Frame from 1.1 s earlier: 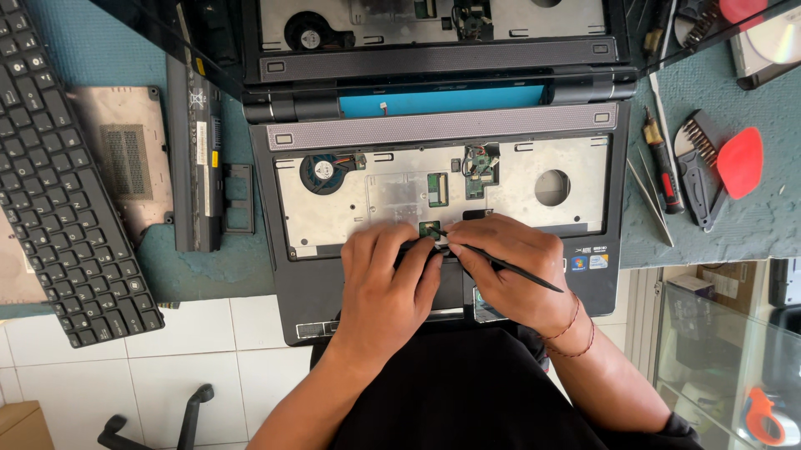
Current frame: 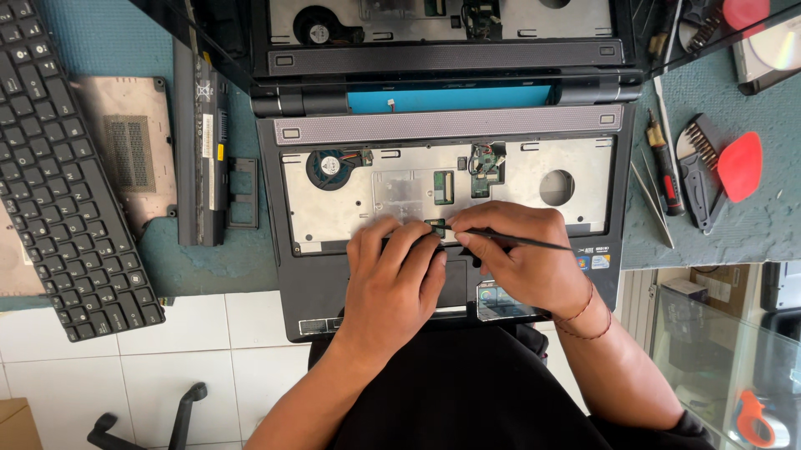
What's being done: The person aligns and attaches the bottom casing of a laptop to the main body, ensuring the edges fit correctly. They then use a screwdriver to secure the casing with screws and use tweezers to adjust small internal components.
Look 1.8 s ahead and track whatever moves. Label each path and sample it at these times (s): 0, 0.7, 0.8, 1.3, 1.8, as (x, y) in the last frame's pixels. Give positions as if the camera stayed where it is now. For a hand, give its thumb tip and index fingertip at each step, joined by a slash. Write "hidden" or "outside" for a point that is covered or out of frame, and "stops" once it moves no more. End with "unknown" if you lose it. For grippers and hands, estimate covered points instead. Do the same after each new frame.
black plastic spudger: (507, 238) (492, 220) (495, 217) (542, 217) (482, 211)
right hand: (465, 228)/(455, 230) (507, 241)/(493, 180) (511, 246)/(491, 205) (567, 212)/(570, 205) (479, 198)/(485, 202)

